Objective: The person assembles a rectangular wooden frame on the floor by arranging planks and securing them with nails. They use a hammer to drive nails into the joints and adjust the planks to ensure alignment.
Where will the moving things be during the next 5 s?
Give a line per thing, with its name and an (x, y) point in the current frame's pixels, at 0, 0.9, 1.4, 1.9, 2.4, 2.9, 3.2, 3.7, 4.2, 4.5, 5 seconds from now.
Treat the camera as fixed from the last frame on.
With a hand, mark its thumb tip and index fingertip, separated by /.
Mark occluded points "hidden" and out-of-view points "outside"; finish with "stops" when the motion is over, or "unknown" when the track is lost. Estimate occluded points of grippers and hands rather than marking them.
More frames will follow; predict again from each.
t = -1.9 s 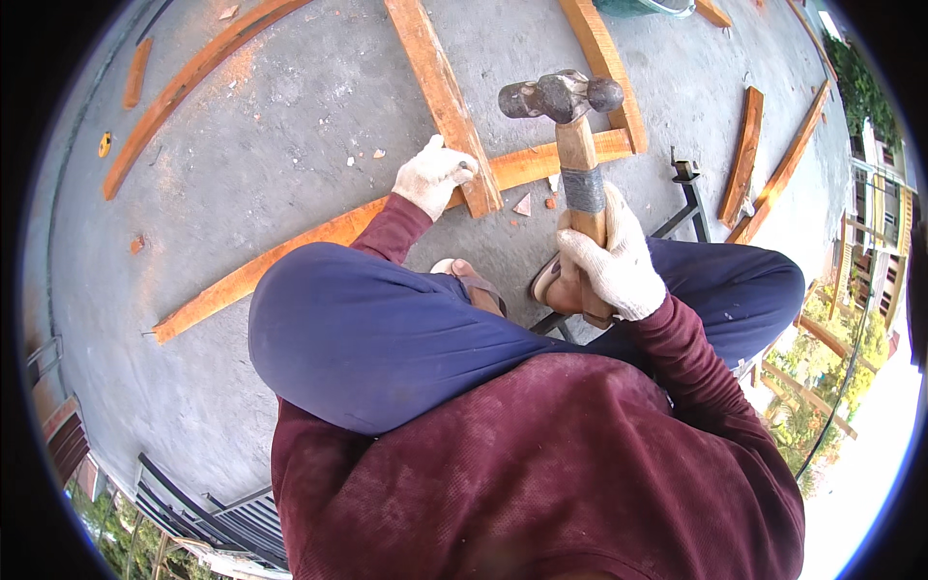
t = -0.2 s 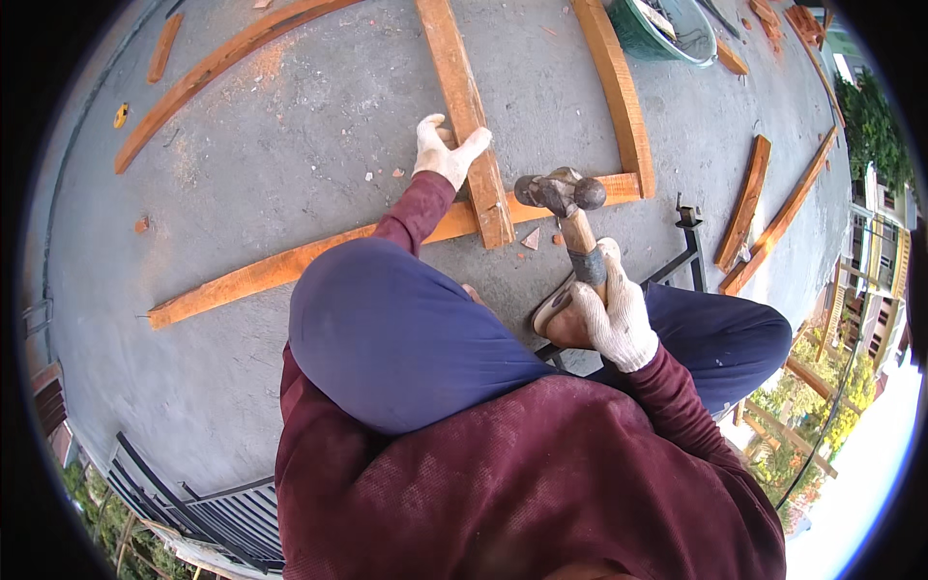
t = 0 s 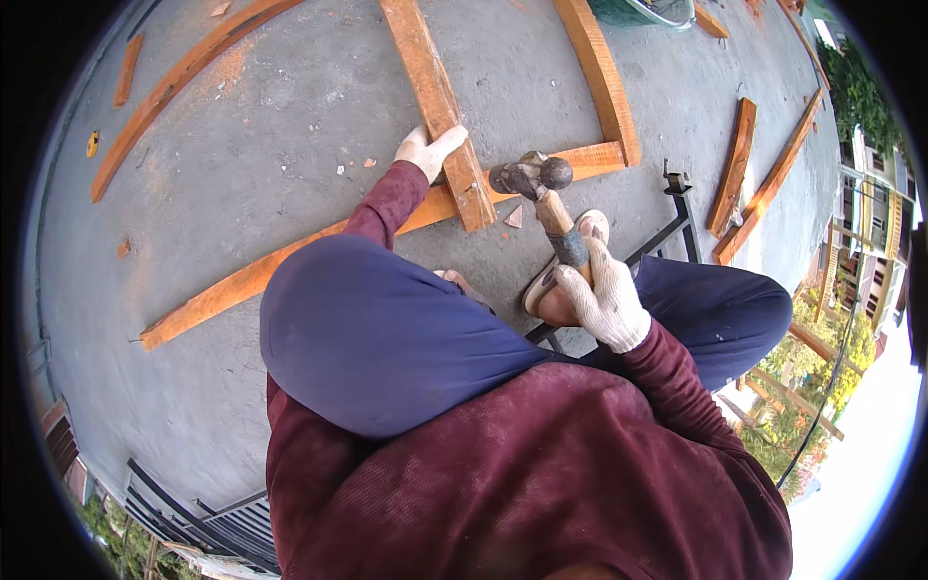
ball-peen hammer with wooden handle: (555, 217) (544, 234) (549, 207) (573, 190) (576, 178) (567, 186) (811, 288) (884, 288) (858, 207) (540, 220) (614, 225)
right hand: (562, 270)/(572, 247) (547, 240)/(542, 260) (551, 261)/(565, 251) (566, 259)/(580, 232) (572, 244)/(581, 227) (564, 248)/(569, 234) (623, 229)/(629, 222) (632, 234)/(632, 195) (730, 175)/(719, 159) (550, 265)/(549, 258) (557, 263)/(551, 250)

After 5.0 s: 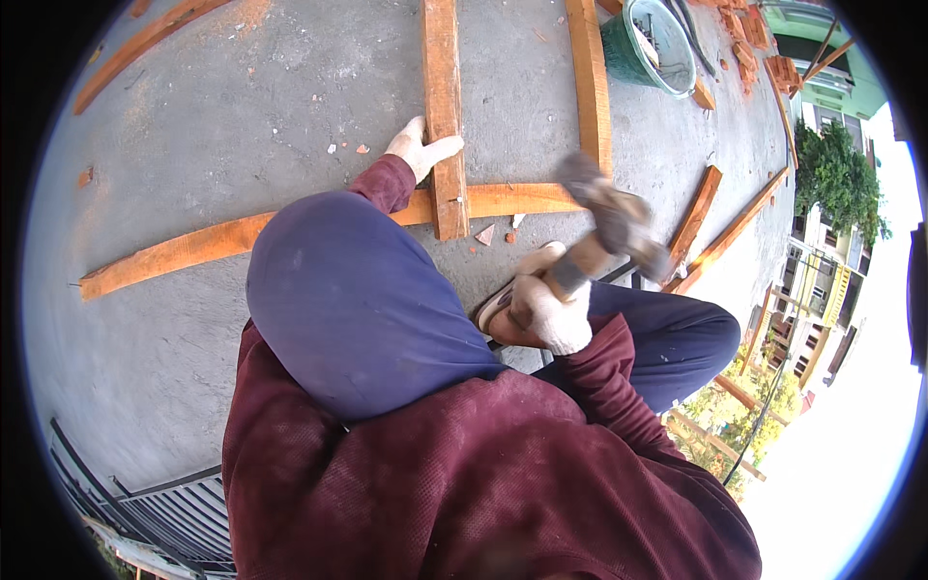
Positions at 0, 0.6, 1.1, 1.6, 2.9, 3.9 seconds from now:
ball-peen hammer with wooden handle: (587, 257) (498, 245) (525, 226) (498, 247) (564, 189) (498, 245)
left hand: (455, 141)/(436, 125) (457, 140)/(433, 124) (419, 159)/(404, 140) (377, 182)/(380, 177) (372, 179)/(372, 175) (382, 179)/(383, 176)
right hand: (530, 284)/(526, 272) (517, 295)/(514, 289) (504, 279)/(507, 270) (498, 286)/(503, 276) (549, 264)/(547, 249) (509, 290)/(508, 285)

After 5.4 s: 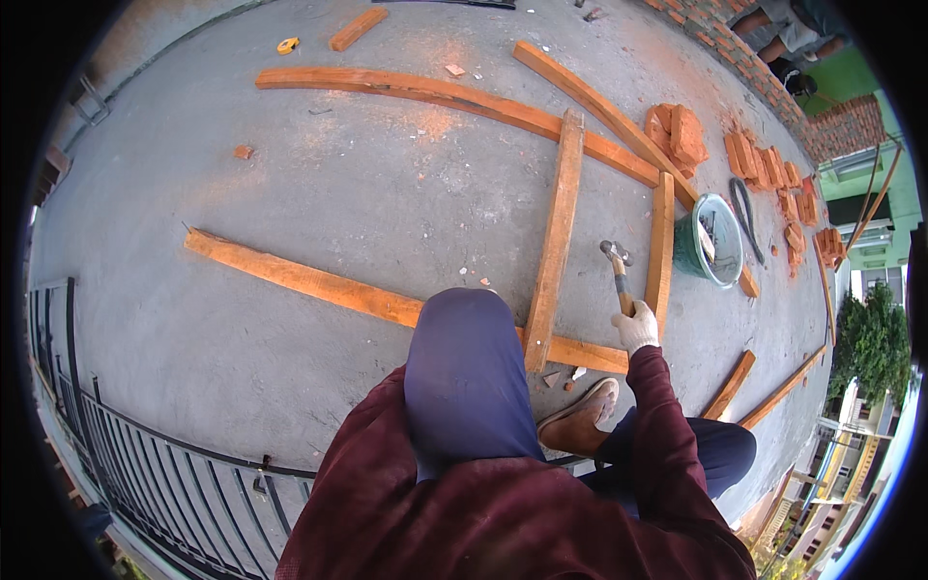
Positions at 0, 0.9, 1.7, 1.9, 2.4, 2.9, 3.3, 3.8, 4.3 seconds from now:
ball-peen hammer with wooden handle: (622, 281) (624, 297) (617, 293) (613, 295) (631, 280) (637, 209) (639, 208) (573, 129) (460, 82)
long wooden plank with protruding nail: (389, 306) (370, 295) (384, 298) (381, 303) (431, 317) (428, 324) (433, 323) (390, 300) (333, 280)
left hand: (494, 318)/(490, 309) (379, 277)/(316, 293) (364, 275)/(307, 287) (360, 276)/(305, 289) (356, 272)/(302, 289) (349, 275)/(296, 287) (352, 276)/(299, 289) (340, 269)/(300, 276) (346, 277)/(306, 281)
right hand: (617, 319)/(626, 309) (620, 342)/(635, 337) (614, 343)/(627, 340) (613, 345)/(626, 341) (619, 314)/(623, 310) (633, 233)/(637, 241) (632, 232)/(640, 236) (571, 147)/(569, 152) (465, 83)/(466, 83)

